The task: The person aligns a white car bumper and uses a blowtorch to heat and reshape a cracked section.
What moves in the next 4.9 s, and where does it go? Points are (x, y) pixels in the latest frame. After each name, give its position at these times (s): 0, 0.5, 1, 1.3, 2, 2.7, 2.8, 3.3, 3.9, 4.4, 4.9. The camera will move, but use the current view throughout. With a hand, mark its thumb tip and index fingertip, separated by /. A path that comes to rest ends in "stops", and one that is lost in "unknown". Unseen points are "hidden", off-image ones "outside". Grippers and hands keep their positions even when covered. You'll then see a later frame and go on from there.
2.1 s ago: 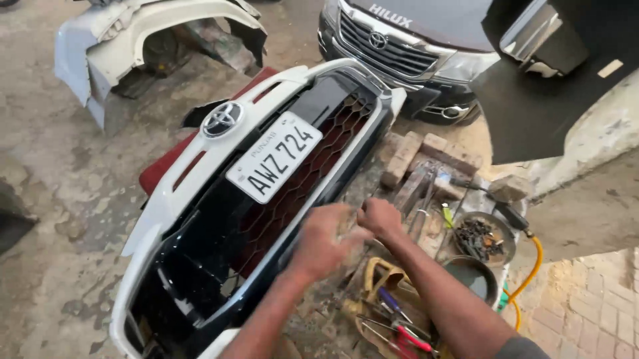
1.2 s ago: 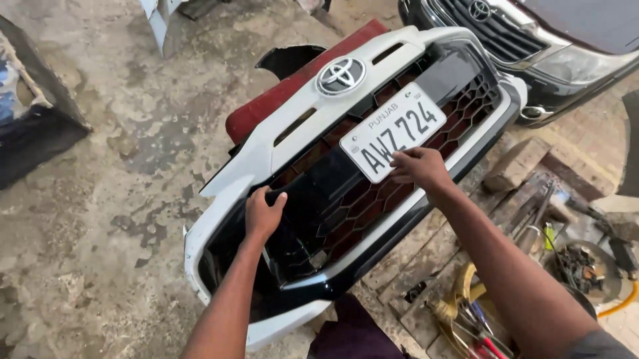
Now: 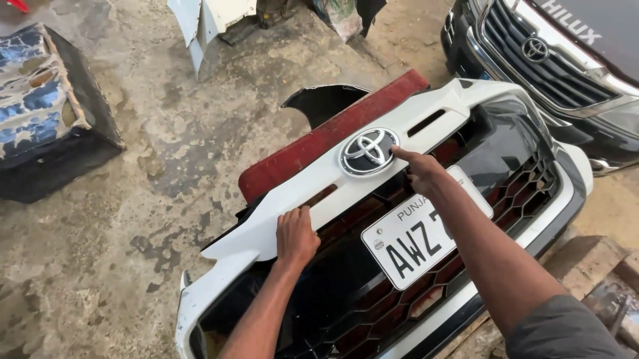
white Toyota front bumper with black grille: (384, 211) (394, 200) (398, 185) (403, 174) (370, 183) (351, 183) (344, 179) (357, 188) (371, 200) (358, 196) (357, 196)
left hand: (312, 231)/(306, 210) (317, 217)/(312, 201) (311, 216)/(298, 208) (302, 212)/(289, 202) (299, 196)/(300, 200) (311, 219)/(306, 185) (305, 217)/(299, 181) (303, 237)/(304, 185) (330, 259)/(319, 203) (323, 254)/(311, 196) (321, 253)/(309, 196)
right hand: (392, 149)/(414, 162) (422, 131)/(443, 146) (447, 111)/(468, 130) (473, 91)/(492, 116) (459, 129)/(470, 131) (452, 149)/(463, 138) (446, 146)/(460, 137) (451, 154)/(463, 133) (484, 185)/(492, 158) (470, 174)/(477, 155) (469, 171)/(473, 151)

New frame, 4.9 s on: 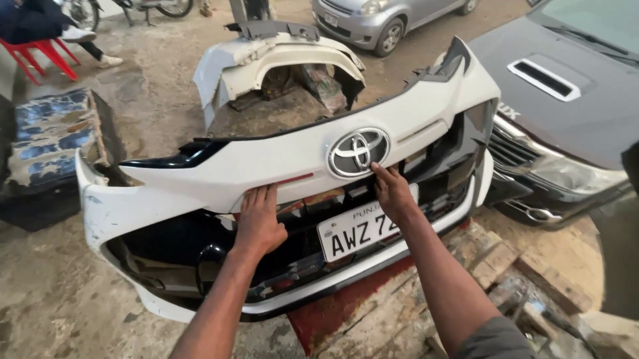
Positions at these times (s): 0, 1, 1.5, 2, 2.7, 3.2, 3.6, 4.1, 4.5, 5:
white Toyota front bumper with black grille: (315, 199) (315, 199) (316, 204) (306, 210) (248, 236) (229, 231) (193, 228) (181, 242) (169, 259) (117, 270)
left hand: (280, 225)/(274, 183) (275, 230)/(276, 183) (279, 237)/(279, 190) (279, 257)/(287, 207) (96, 241)/(61, 212) (147, 235)/(141, 195) (148, 245)/(145, 202) (59, 200)/(44, 167) (40, 220)/(37, 199) (25, 218)/(16, 170)
right hand: (366, 158)/(383, 159) (381, 157)/(392, 166) (295, 162)/(310, 132) (241, 160)/(269, 151) (275, 156)/(293, 155) (284, 153)/(296, 170) (104, 203)/(137, 166) (130, 214)/(147, 184) (134, 218)/(149, 188) (131, 229)/(148, 194)

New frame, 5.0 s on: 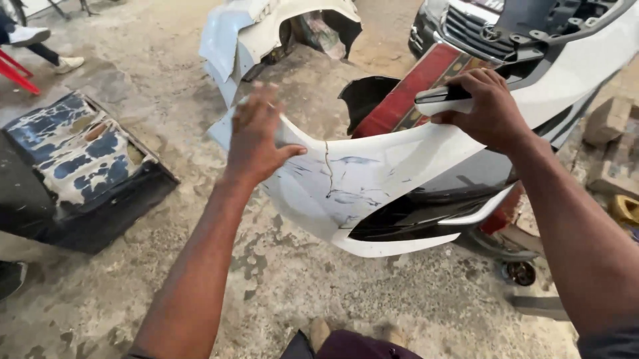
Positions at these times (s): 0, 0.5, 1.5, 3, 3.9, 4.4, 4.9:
white Toyota front bumper with black grille: (474, 145) (502, 150) (512, 141) (512, 148) (557, 147) (539, 145) (588, 145)
left hand: (306, 150)/(286, 103) (306, 145)/(250, 77) (311, 147)/(257, 83) (319, 136)/(268, 67) (348, 169)/(334, 147) (358, 174)/(340, 151) (396, 188)/(374, 170)
right hand: (436, 122)/(448, 83) (448, 120)/(460, 85) (384, 181)/(381, 139) (416, 176)/(418, 139) (457, 171)/(451, 132) (615, 33)/outside outside

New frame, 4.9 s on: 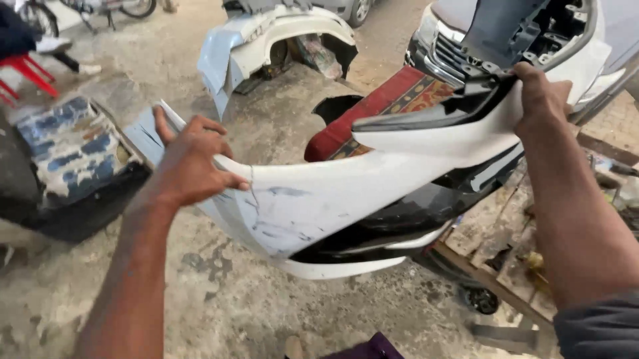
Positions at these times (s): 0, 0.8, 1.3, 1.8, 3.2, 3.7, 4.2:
white Toyota front bumper with black grille: (439, 160) (504, 190) (532, 206) (546, 187) (532, 170) (530, 175) (536, 211)
left hand: (250, 186)/(236, 169) (288, 284)/(265, 262) (338, 313)/(313, 295) (321, 312)/(293, 299) (395, 340)/(374, 335) (386, 333)/(357, 328) (386, 332)/(345, 319)
right hand: (514, 73)/(552, 85) (541, 89)/(586, 92) (564, 87)/(606, 80) (568, 57)/(609, 44) (516, 38)/(534, 15) (496, 42)/(512, 26) (500, 199)/(504, 153)

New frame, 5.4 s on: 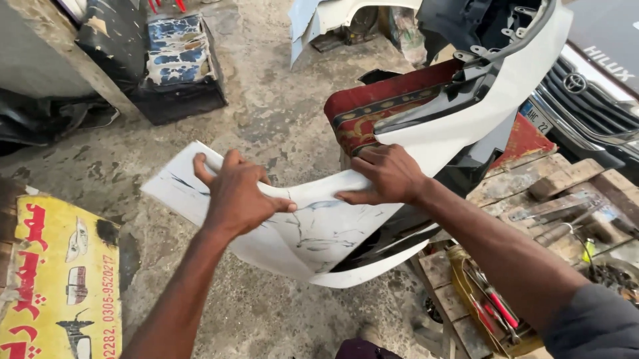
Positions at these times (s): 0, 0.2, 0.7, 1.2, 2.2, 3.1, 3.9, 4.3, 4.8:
white Toyota front bumper with black grille: (424, 165) (436, 177) (433, 181) (431, 179) (426, 174) (419, 155) (425, 159) (427, 169) (397, 176)
gas blowtorch with orange hose: hidden hidden hidden hidden outside outside outside outside (570, 256)
left hand: (296, 208)/(266, 190) (313, 222)/(280, 207) (306, 226)/(278, 210) (303, 223)/(277, 209) (378, 203)/(332, 196) (403, 180)/(354, 165) (407, 183)/(359, 170) (404, 196)/(374, 158) (356, 205)/(346, 168)
right hand: (338, 197)/(361, 175) (352, 210)/(375, 186) (335, 216)/(344, 190) (345, 223)/(349, 183) (495, 255)/(498, 241) (638, 286)/outside outside outside (553, 277)/(561, 297)

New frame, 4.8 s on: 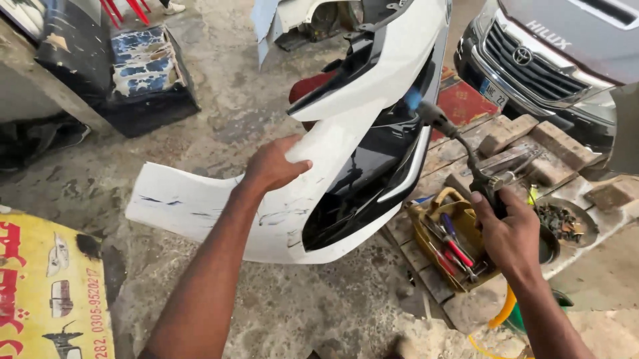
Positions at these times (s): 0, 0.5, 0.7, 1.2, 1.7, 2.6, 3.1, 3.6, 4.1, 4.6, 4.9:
white Toyota front bumper with black grille: (344, 135) (367, 136) (378, 136) (380, 139) (369, 151) (338, 174) stops
gas blowtorch with orange hose: (472, 165) (453, 115) (432, 69) (352, 69) (356, 75) (325, 274) (332, 309) (326, 302) (333, 299) (352, 286) (350, 289)
left hand: (310, 163)/(300, 135) (326, 162)/(323, 141) (347, 161)/(341, 136) (334, 171)/(321, 145) (224, 149)/(205, 143) (233, 153)/(205, 144) (228, 153)/(205, 143) (230, 151)/(200, 147) (233, 150)/(205, 142) (229, 151)/(200, 144) (232, 150)/(200, 146)
right hand: (477, 196)/(485, 213) (439, 152)/(443, 164) (413, 108)/(412, 114) (346, 107)/(355, 91) (357, 103)/(365, 88) (361, 285)/(374, 257) (373, 310)/(378, 279) (365, 318)/(373, 290) (370, 315)/(376, 291) (378, 306)/(389, 288) (377, 309)/(388, 287)

